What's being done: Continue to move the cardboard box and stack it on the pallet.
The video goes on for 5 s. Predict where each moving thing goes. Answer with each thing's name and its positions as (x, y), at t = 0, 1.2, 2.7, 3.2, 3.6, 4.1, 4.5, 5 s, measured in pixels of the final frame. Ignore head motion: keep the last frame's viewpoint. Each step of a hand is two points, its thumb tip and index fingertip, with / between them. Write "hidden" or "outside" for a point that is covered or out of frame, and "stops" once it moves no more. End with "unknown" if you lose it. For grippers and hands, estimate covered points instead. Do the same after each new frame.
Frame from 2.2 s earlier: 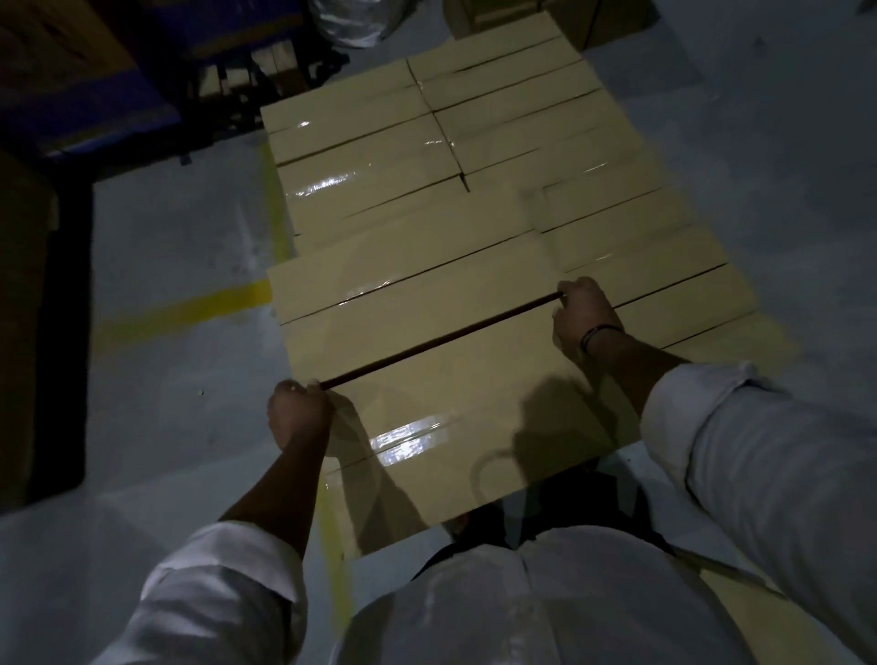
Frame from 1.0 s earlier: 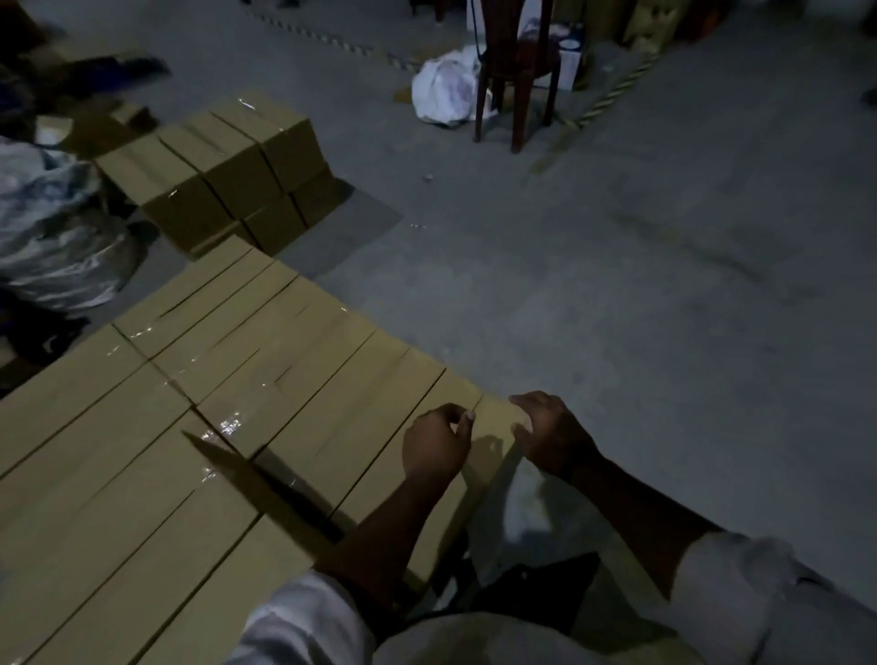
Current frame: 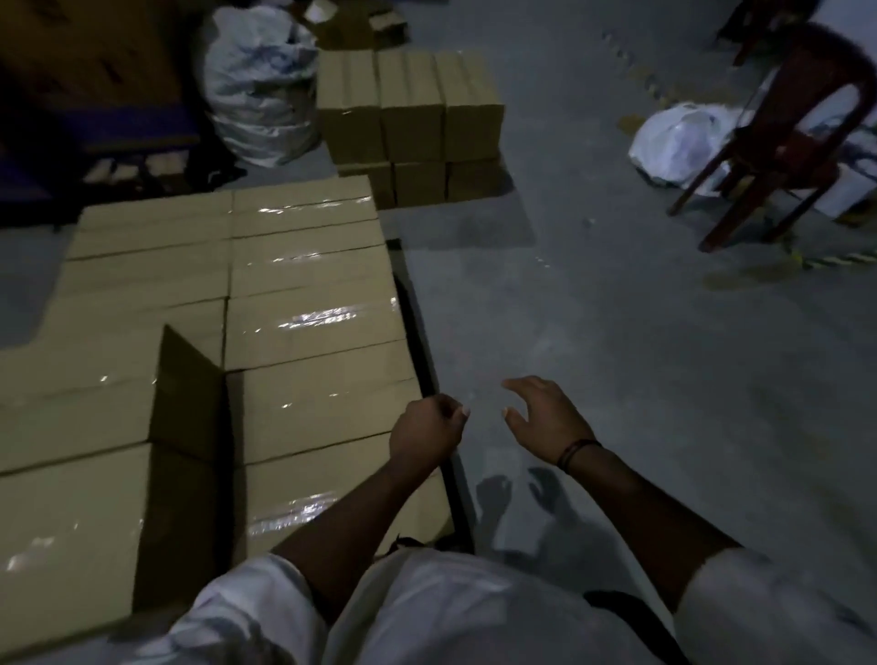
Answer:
left hand: (465, 405)/(458, 414) outside outside outside outside outside outside outside
right hand: (506, 409)/(505, 382) outside/(463, 660) outside outside outside outside outside outside

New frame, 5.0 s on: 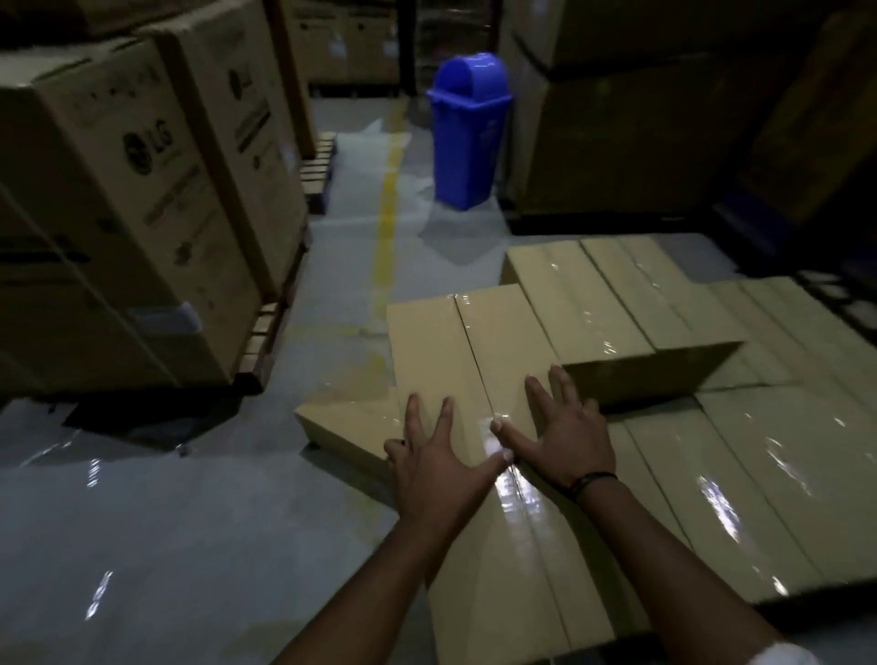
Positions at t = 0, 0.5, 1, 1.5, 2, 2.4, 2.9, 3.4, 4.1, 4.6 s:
taped brown cardboard box: (500, 459) (775, 537) outside outside outside outside outside (859, 344) (794, 319) (774, 301)
left hand: (513, 451)/(448, 396) (834, 545)/(723, 443) outside outside outside outside outside outside/(834, 323) (802, 352)/(753, 319) (792, 353)/(747, 321)
right hand: (496, 424)/(529, 376) (801, 502)/(836, 462) outside outside outside outside outside outside/(876, 318) (866, 389)/(841, 348) (826, 367)/(805, 333)

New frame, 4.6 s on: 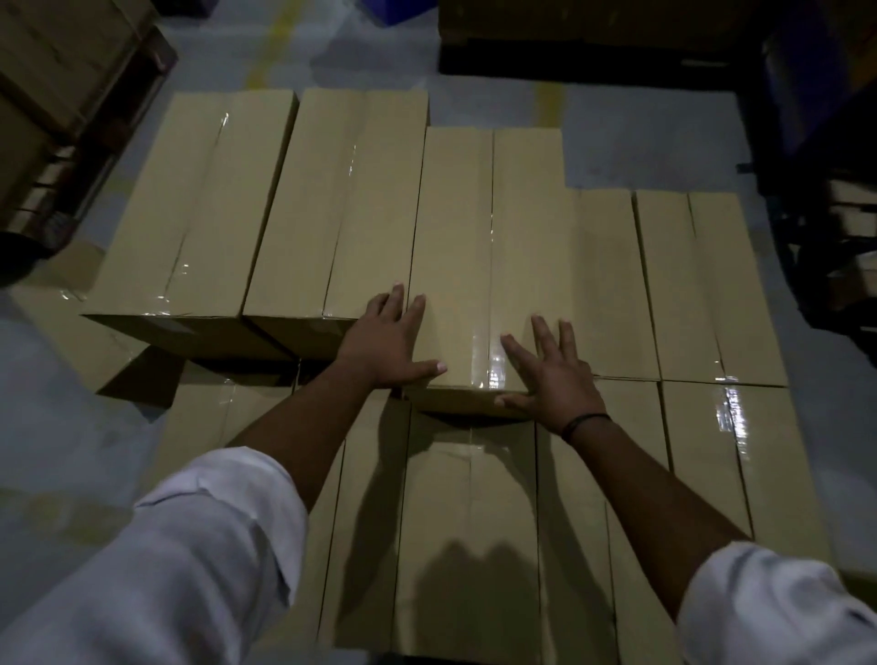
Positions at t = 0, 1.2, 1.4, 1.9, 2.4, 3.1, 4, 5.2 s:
taped brown cardboard box: (491, 261) (488, 212) (488, 210) (487, 212) (487, 210) (490, 208) (486, 224) (481, 249)
left hand: (445, 365)/(419, 291) (431, 276)/(421, 237) (432, 275)/(420, 235) (439, 267)/(420, 232) (438, 267)/(419, 231) (439, 266)/(420, 232) (438, 266)/(421, 233) (521, 437)/(506, 372)
right hand: (500, 399)/(508, 331) (495, 334)/(504, 276) (528, 273)/(567, 252) (551, 266)/(586, 251) (542, 262)/(569, 252) (585, 265)/(603, 261) (546, 206)/(554, 214) (602, 430)/(623, 415)

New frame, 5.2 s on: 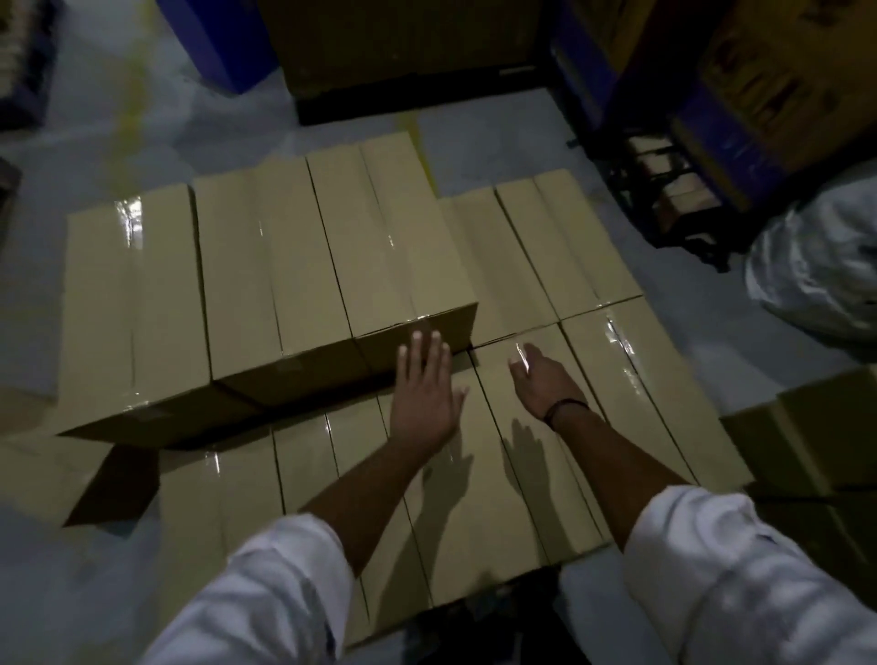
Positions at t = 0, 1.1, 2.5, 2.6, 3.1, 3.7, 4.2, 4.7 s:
left hand: (463, 381)/(439, 343) outside outside outside outside outside outside outside
right hand: (513, 357)/(525, 345) outside outside outside outside outside outside outside

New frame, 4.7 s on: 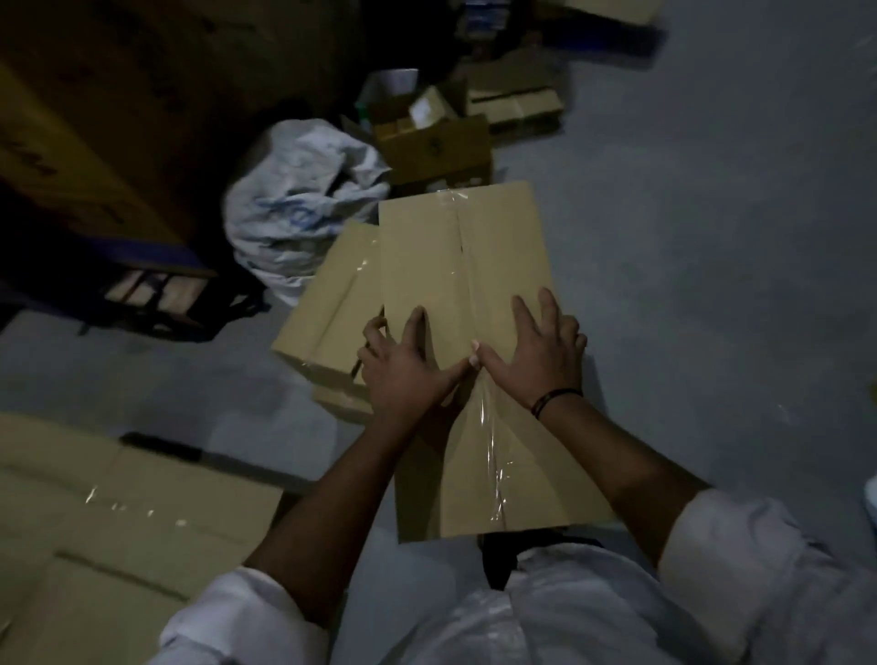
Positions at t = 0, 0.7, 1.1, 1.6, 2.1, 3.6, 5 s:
taped brown cardboard box: (477, 354) (213, 614) (205, 633) (138, 660) outside outside outside
left hand: (478, 355)/(416, 307) outside outside outside outside outside outside
right hand: (477, 344)/(517, 300) outside/(151, 577) outside/(117, 610) outside/(42, 631) outside outside outside

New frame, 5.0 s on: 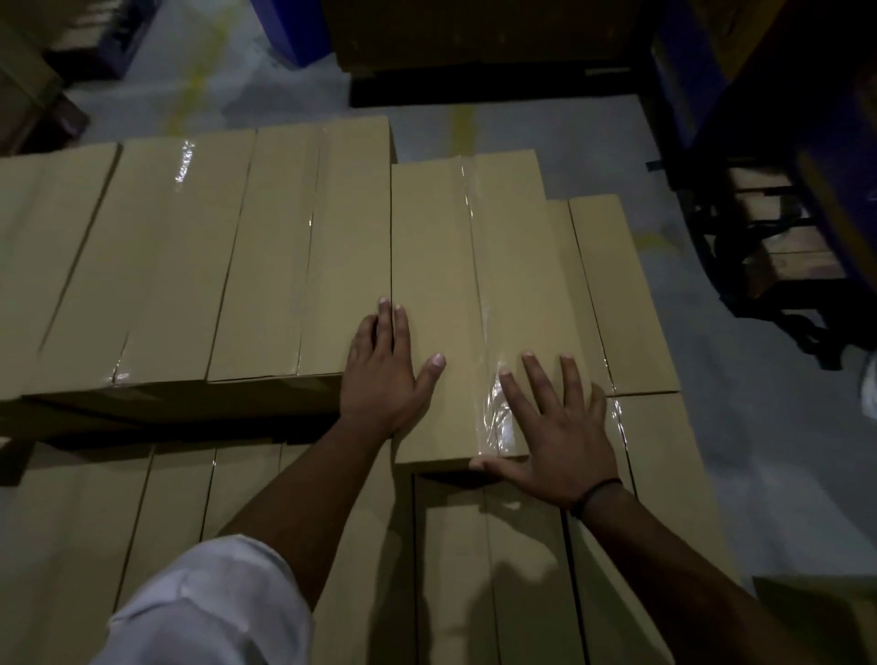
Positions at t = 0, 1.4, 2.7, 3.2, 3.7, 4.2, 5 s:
taped brown cardboard box: (482, 302) (469, 243) (468, 254) (464, 247) (464, 246) (460, 257) (460, 257)
left hand: (437, 354)/(396, 306) (444, 321)/(408, 289) (426, 311)/(408, 278) (421, 310)/(408, 279) (419, 310)/(408, 279) (434, 328)/(424, 292) outside
right hand: (476, 458)/(509, 369) (491, 360)/(494, 298) (491, 312)/(518, 266) (487, 315)/(516, 267) (489, 314)/(518, 267) (522, 443)/(545, 393) outside

